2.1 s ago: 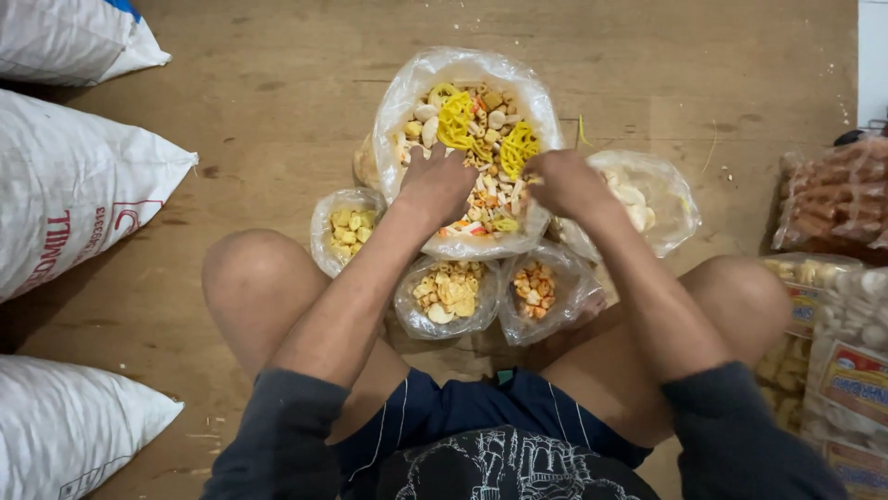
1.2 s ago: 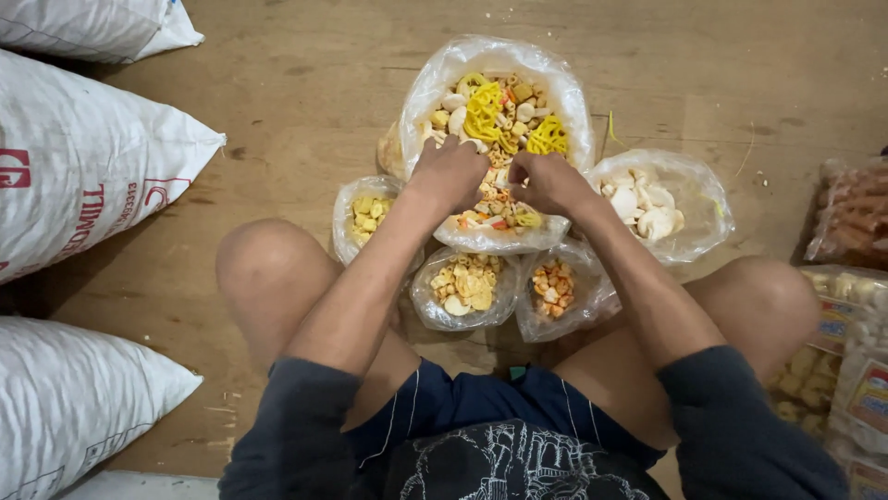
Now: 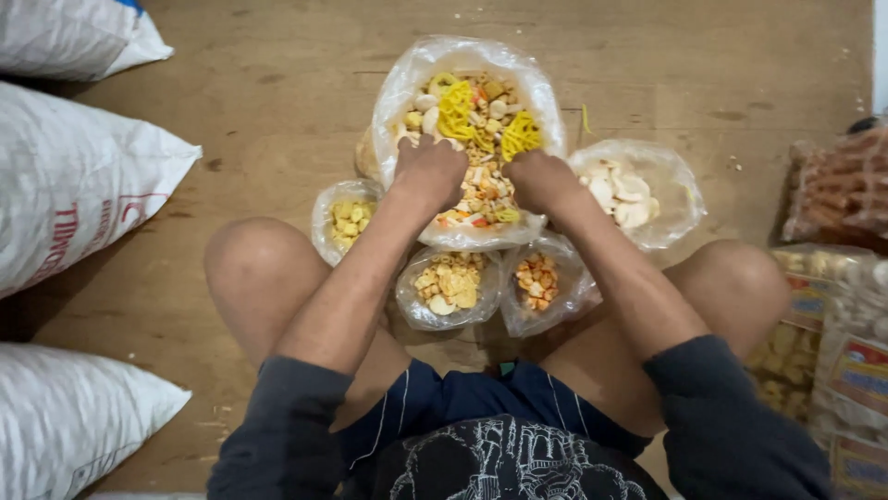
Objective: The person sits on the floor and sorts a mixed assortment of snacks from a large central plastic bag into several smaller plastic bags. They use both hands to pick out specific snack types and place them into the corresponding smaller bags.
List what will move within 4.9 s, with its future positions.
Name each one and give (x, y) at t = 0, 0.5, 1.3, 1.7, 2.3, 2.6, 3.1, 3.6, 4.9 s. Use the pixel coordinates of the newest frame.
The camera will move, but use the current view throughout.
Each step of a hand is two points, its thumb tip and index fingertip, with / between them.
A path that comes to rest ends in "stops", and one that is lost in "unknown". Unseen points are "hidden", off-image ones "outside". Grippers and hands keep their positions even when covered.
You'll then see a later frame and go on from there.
left hand: (458, 191)/(455, 170) (444, 203)/(445, 176) (443, 204)/(441, 183) (460, 181)/(462, 168) (484, 187)/(492, 163) (483, 190)/(488, 169) (465, 186)/(468, 166) (453, 180)/(457, 159) (454, 184)/(459, 163)
right hand: (521, 193)/(507, 179) (483, 212)/(480, 185) (496, 199)/(491, 197) (489, 183)/(488, 165) (625, 198)/(627, 199) (536, 200)/(528, 187) (513, 199)/(514, 196) (497, 196)/(501, 183) (516, 187)/(516, 184)

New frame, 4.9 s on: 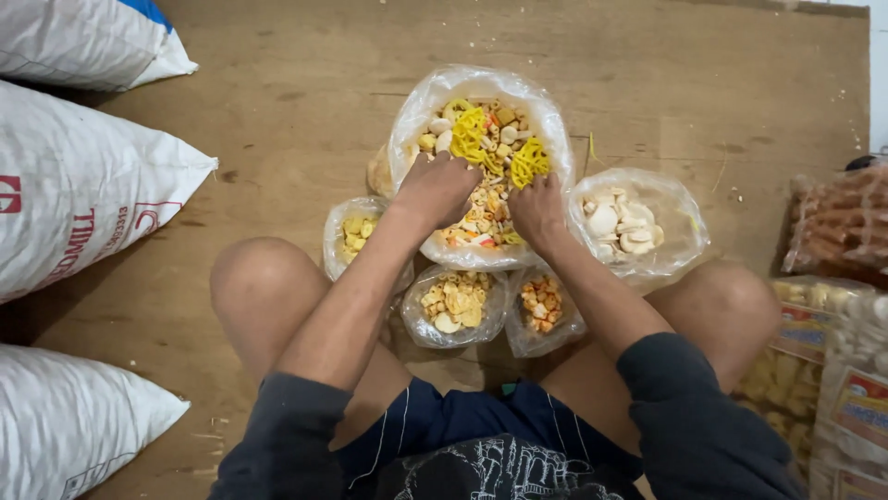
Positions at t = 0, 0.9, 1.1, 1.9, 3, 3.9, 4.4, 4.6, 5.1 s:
white cracker piece: hidden hidden hidden hidden (497, 185) (592, 165) hidden hidden hidden
left hand: (464, 204)/(469, 184) (505, 212)/(522, 199) (512, 213)/(537, 192) (478, 207)/(493, 191) (475, 202)/(494, 174) (523, 199)/(548, 162) (509, 183)/(522, 153) (497, 195)/(507, 162) (463, 198)/(468, 172)
right hand: (523, 210)/(523, 206) (525, 208)/(543, 177) (583, 215)/(592, 209) (513, 221)/(505, 209) (494, 201)/(492, 180) (592, 175)/(598, 150) (563, 220)/(561, 201) (526, 228)/(519, 208) (489, 230)/(504, 201)

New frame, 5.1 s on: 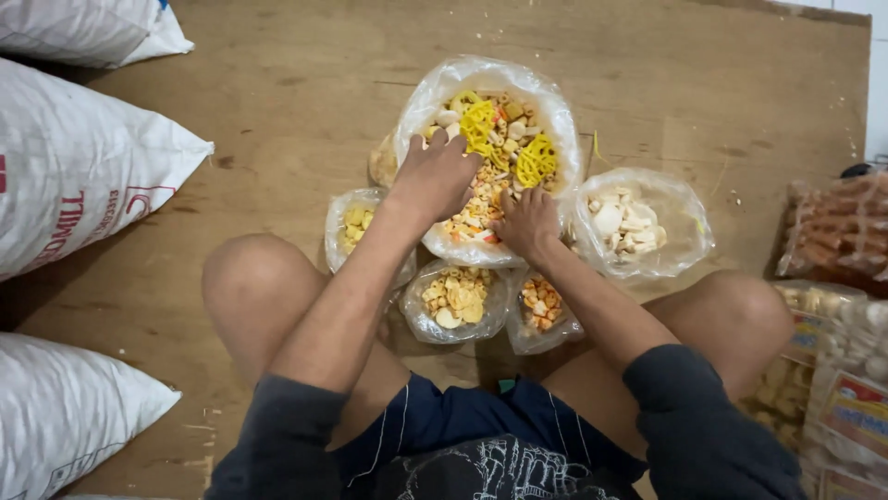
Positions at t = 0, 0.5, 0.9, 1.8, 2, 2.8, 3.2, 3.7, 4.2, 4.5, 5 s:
round white cracker: hidden hidden hidden hidden hidden (484, 186) (480, 183) (542, 184) (599, 222) hidden hidden
left hand: (467, 192)/(472, 165) (462, 192)/(466, 166) (460, 189)/(462, 162) (455, 185)/(454, 158) (461, 187)/(461, 160) (462, 197)/(464, 172) (460, 195)/(462, 171) (516, 212)/(522, 188) (601, 287)/(601, 220) (609, 281)/(588, 223) (521, 311)/(519, 279)
right hand: (490, 225)/(505, 196) (490, 215)/(513, 195) (485, 222)/(518, 196) (504, 204)/(528, 200) (520, 203)/(526, 198) (491, 224)/(478, 191) (490, 198)/(478, 180) (559, 185)/(558, 164) (611, 236)/(607, 211) (598, 241)/(593, 206) (573, 199)/(574, 183)

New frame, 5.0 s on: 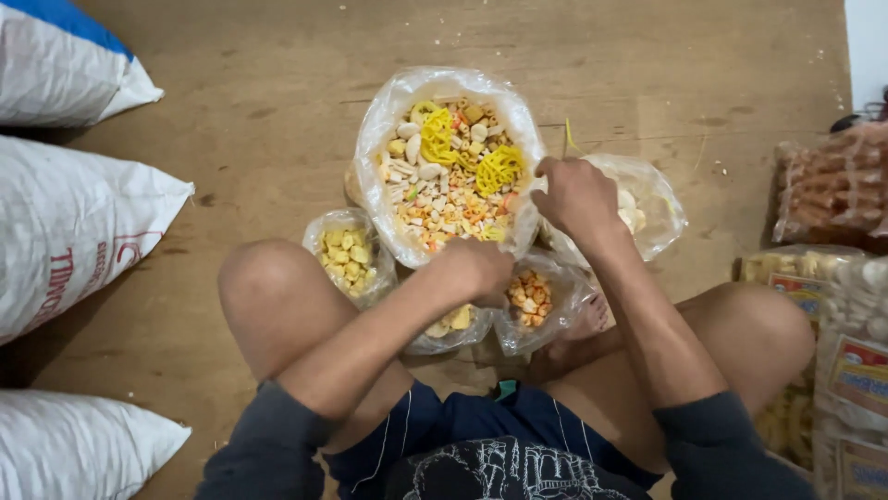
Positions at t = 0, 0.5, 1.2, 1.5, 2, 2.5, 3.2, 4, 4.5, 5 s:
left hand: (499, 313)/(497, 280) (424, 256)/(409, 219) (406, 249)/(410, 222) (400, 244)/(408, 225) (410, 246)/(409, 218) (425, 246)/(416, 216) (408, 247)/(402, 215) (420, 239)/(417, 209) stops
right hand: (537, 195)/(538, 179) (480, 211)/(470, 194) (475, 220)/(475, 212) (471, 224)/(475, 217) (460, 233)/(467, 231) (430, 243)/(423, 235) (429, 234)/(433, 229) (479, 228)/(472, 222) (484, 241)/(479, 229) (480, 231)/(478, 229)

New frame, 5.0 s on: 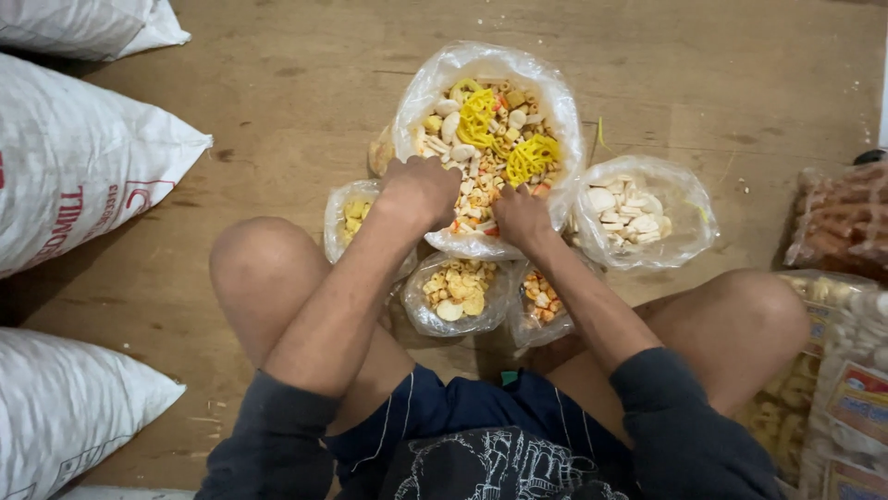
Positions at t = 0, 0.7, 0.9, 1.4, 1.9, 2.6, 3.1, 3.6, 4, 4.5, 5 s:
left hand: (448, 217)/(447, 188) (456, 202)/(453, 167) (460, 205)/(455, 170) (431, 210)/(427, 180) (427, 214)/(425, 184) (442, 214)/(440, 184) (446, 209)/(443, 178) (438, 207)/(432, 177) (432, 207)/(429, 178) (428, 212)/(422, 181) (421, 217)/(418, 183)
right hand: (504, 218)/(501, 216) (484, 237)/(489, 237) (481, 244)/(477, 237) (447, 214)/(430, 199) (457, 212)/(451, 195) (489, 263)/(479, 253) (478, 212)/(460, 196) (481, 209)/(478, 199) (433, 202)/(429, 190) (431, 197)/(435, 197) (433, 193)/(433, 196)

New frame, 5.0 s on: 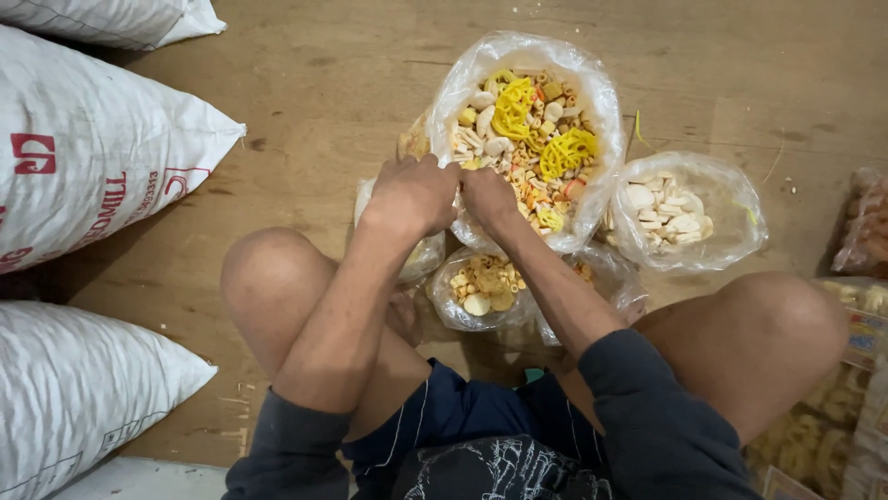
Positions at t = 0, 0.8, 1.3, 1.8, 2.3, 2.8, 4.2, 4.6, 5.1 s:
left hand: (453, 211)/(449, 176) (446, 224)/(442, 189) (461, 245)/(459, 210) (476, 236)/(474, 212) (493, 200)/(495, 176) (495, 172)/(493, 168) (485, 159)/(493, 126) (449, 190)/(439, 175) (424, 235)/(421, 219)
right hand: (462, 187)/(462, 190) (469, 193)/(466, 185) (503, 251)/(505, 255) (497, 300)/(486, 284) (510, 260)/(497, 249) (591, 209)/(581, 192) (501, 138)/(513, 125) (485, 161)/(490, 146) (475, 202)/(464, 171)

